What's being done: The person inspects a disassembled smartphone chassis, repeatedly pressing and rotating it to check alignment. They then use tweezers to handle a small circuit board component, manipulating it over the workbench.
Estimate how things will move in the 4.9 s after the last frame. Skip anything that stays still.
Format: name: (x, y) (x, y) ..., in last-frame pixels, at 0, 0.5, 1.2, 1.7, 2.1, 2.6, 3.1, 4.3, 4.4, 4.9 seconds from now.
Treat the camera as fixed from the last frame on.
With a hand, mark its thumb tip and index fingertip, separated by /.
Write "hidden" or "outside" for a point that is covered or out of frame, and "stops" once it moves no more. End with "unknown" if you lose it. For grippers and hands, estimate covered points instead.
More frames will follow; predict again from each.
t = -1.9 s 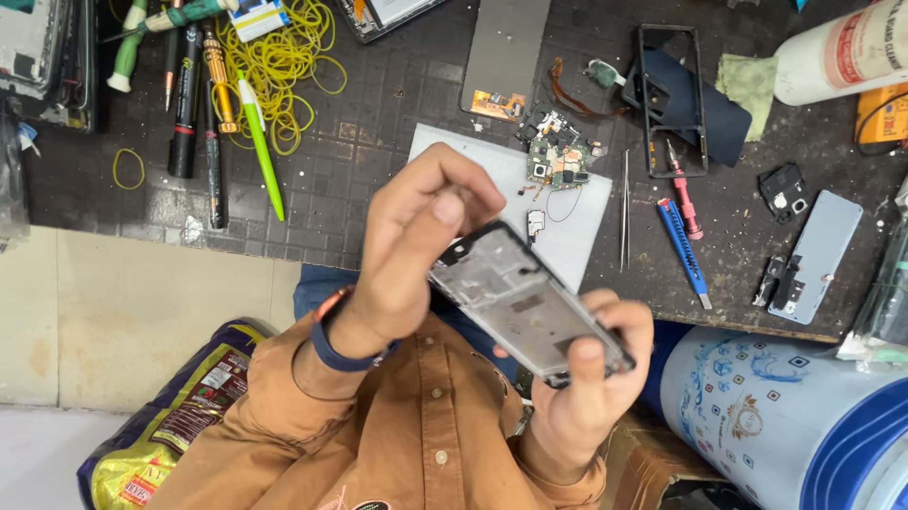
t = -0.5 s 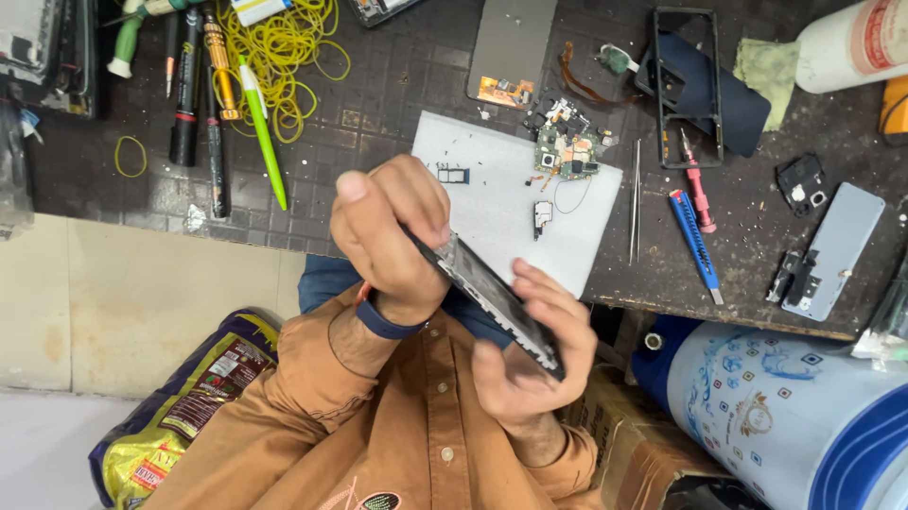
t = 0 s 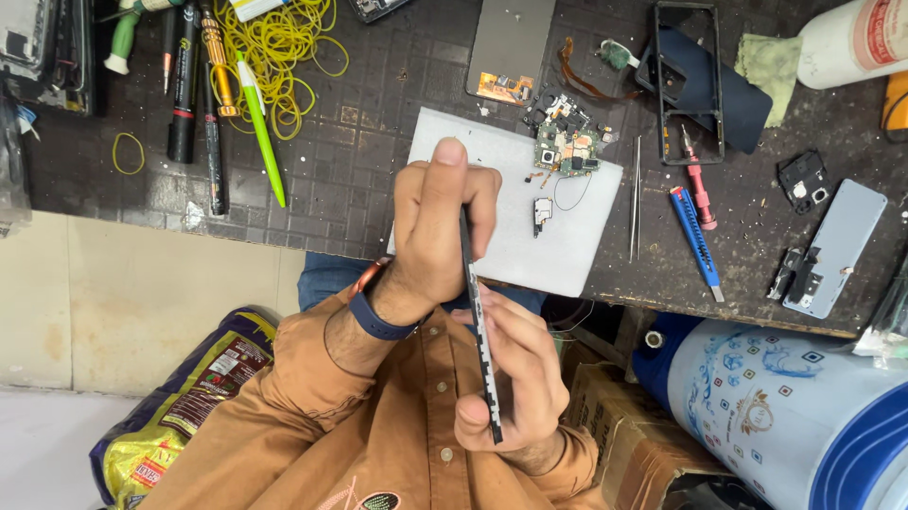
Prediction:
black and silver smartphone chassis: (480, 320) (473, 331) (477, 315) (515, 244) (509, 226) (503, 221) (502, 218) (489, 219) (492, 219) (492, 226)
left hand: (440, 145)/(468, 246) (471, 149)/(457, 247) (476, 131)/(459, 225) (511, 75)/(501, 158) (501, 80)/(496, 151) (500, 91)/(487, 147) (486, 88)/(480, 141) (467, 85)/(474, 147) (470, 88)/(474, 147) (478, 95)/(474, 149)
right hand: (462, 405)/(489, 313) (452, 417)/(481, 320) (450, 401)/(480, 310) (501, 289)/(521, 241) (501, 286)/(516, 225) (493, 279)/(503, 215) (492, 277)/(500, 208) (477, 274)/(492, 208) (477, 274)/(495, 208) (469, 279)/(497, 210)

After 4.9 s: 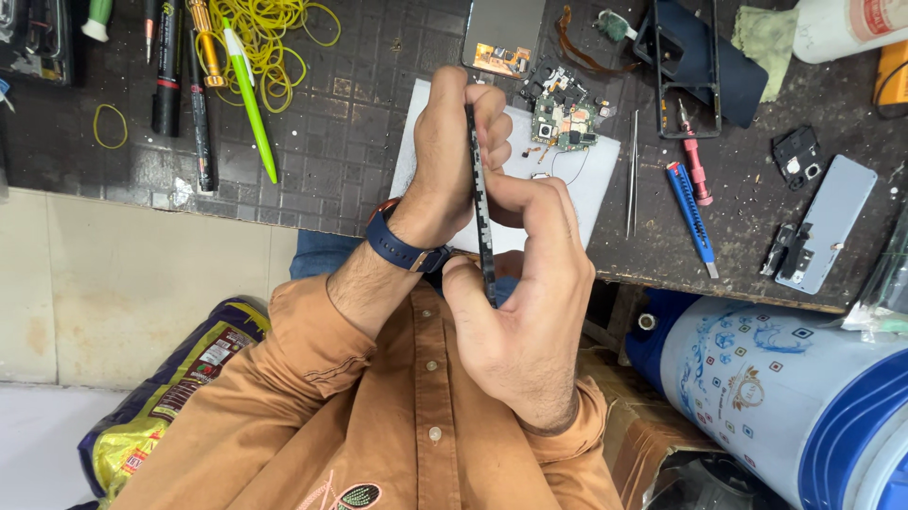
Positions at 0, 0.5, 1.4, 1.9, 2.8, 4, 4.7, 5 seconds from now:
black and silver smartphone chassis: (481, 203) (500, 207) (503, 207) (502, 208) (487, 222) (499, 232) (504, 228) (518, 228)
left hand: (463, 70)/(461, 126) (468, 63)/(469, 128) (461, 64)/(473, 134) (403, 56)/(473, 141) (425, 35)/(475, 138) (469, 66)/(486, 145) (488, 75)/(502, 161) (502, 80)/(511, 164)
right hand: (460, 254)/(486, 180) (486, 269)/(500, 194) (489, 273)/(504, 198) (487, 277)/(504, 195) (426, 311)/(511, 206) (469, 272)/(525, 268) (494, 275)/(527, 214) (510, 272)/(536, 218)

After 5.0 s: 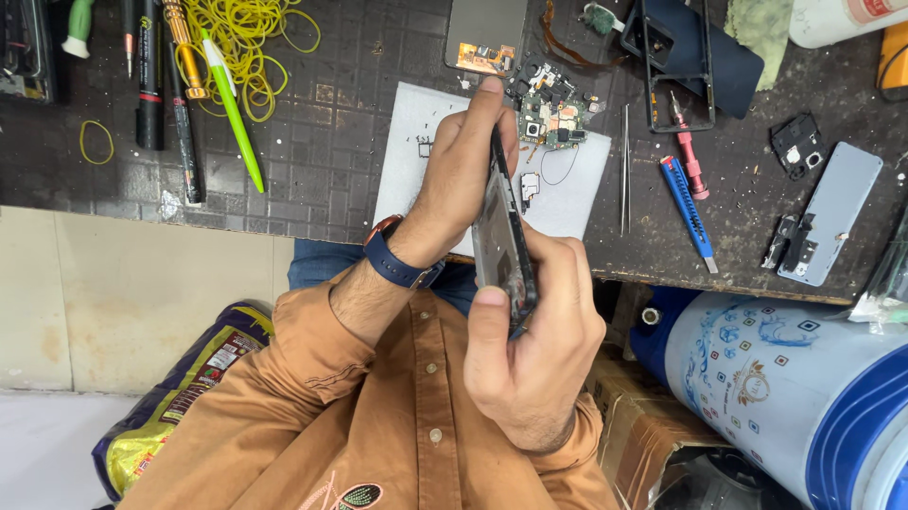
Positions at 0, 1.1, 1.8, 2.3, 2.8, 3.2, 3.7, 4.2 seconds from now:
black and silver smartphone chassis: (504, 232) (516, 232) (520, 237) (513, 245) (531, 247) (538, 255) (505, 276) (491, 312)
left hand: (486, 80)/(500, 165) (488, 80)/(501, 156) (502, 230)/(508, 160) (500, 233)/(501, 177) (527, 234)/(516, 174) (541, 244)/(523, 184) (513, 274)/(511, 191) (498, 323)/(492, 239)
right hand: (491, 280)/(518, 224) (512, 259)/(531, 203) (529, 282)/(541, 221) (513, 284)/(536, 223) (539, 284)/(562, 230) (547, 295)/(579, 243) (512, 320)/(543, 278) (488, 353)/(523, 321)

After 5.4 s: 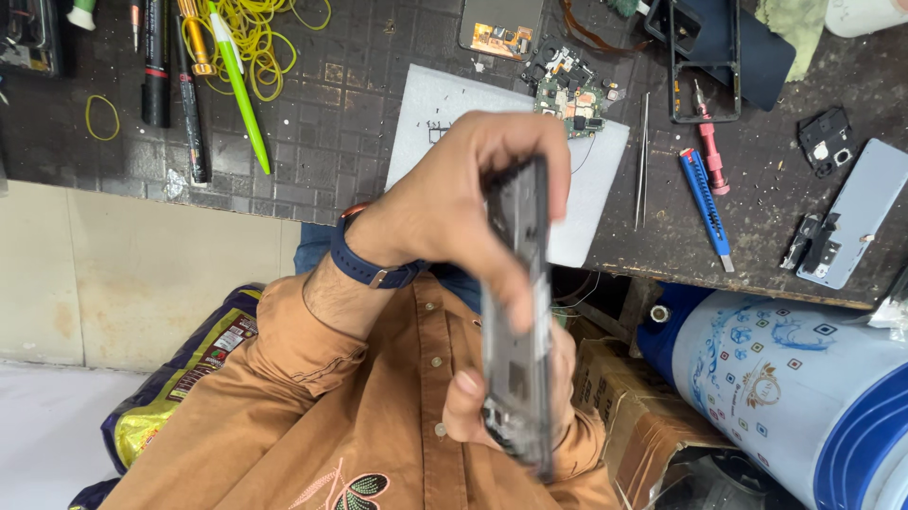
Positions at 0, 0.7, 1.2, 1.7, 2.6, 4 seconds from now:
black and silver smartphone chassis: (518, 312) (546, 252) (556, 254) (560, 255) (585, 221) (614, 213)
left hand: (536, 310)/(537, 216) (551, 200)/(551, 147) (561, 205)/(551, 148) (555, 211)/(585, 109) (570, 215)/(541, 148) (589, 201)/(557, 175)
right hand: (461, 350)/(494, 301) (501, 305)/(522, 289) (509, 309)/(529, 297) (511, 311)/(541, 291) (626, 255)/(669, 257) (661, 205)/(713, 240)

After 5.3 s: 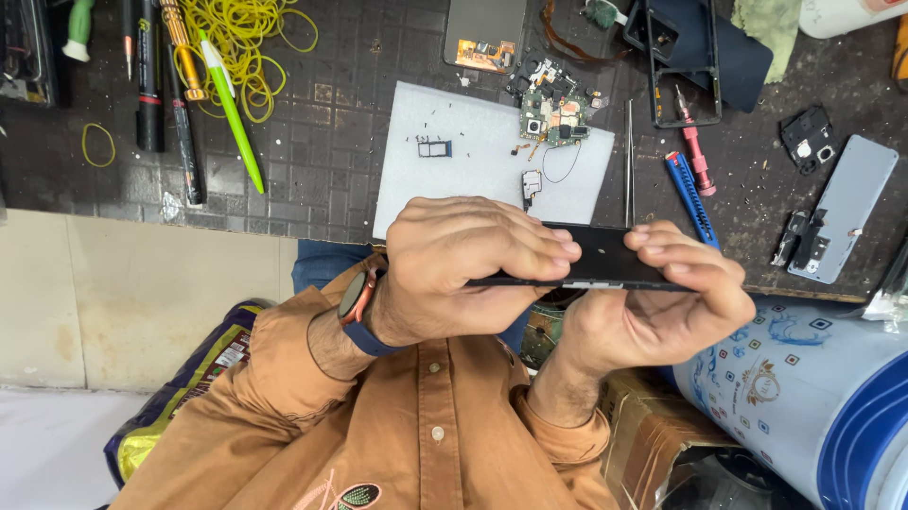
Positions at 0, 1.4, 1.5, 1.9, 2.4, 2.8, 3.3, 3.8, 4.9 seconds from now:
black and silver smartphone chassis: (582, 258) (555, 245) (553, 247) (560, 242) (558, 240) (527, 221) (480, 229) (435, 242) (506, 267)
left hand: (541, 268)/(550, 261) (536, 242)/(531, 198) (532, 237)/(530, 202) (536, 223)/(534, 197) (535, 219)/(532, 193) (500, 198)/(500, 175) (386, 206)/(429, 185) (211, 220)/(363, 230) (479, 96)/(511, 204)
right hand: (621, 240)/(684, 272) (606, 239)/(643, 215) (611, 235)/(642, 213) (573, 240)/(640, 206) (563, 241)/(633, 210) (548, 225)/(604, 195) (571, 236)/(575, 173) (549, 283)/(518, 187) (493, 322)/(524, 298)

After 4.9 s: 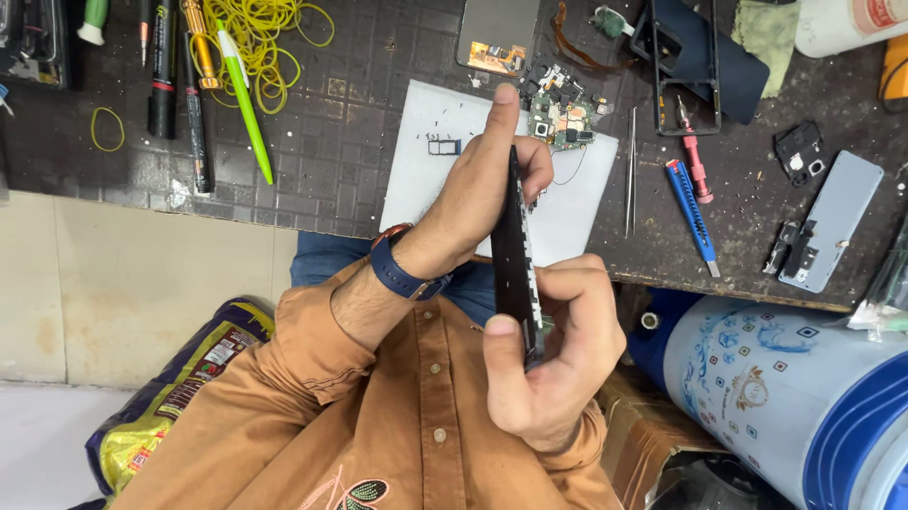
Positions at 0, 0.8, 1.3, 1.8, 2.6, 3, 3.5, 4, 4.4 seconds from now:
black and silver smartphone chassis: (516, 258) (537, 271) (533, 270) (532, 266) (591, 244) (541, 256) (506, 254) (520, 255) (549, 244)
left hand: (495, 92)/(519, 200) (495, 98)/(500, 195) (484, 101)/(493, 190) (480, 98)/(492, 190) (504, 116)/(537, 124) (413, 201)/(469, 212) (448, 87)/(471, 160) (464, 97)/(498, 171) (538, 240)/(514, 186)
right hand: (505, 310)/(535, 287) (532, 299)/(559, 292) (526, 291)/(552, 286) (518, 289)/(553, 279) (690, 262)/(647, 220) (701, 267)/(613, 228) (481, 309)/(532, 284) (520, 292)/(553, 247) (563, 267)/(602, 285)

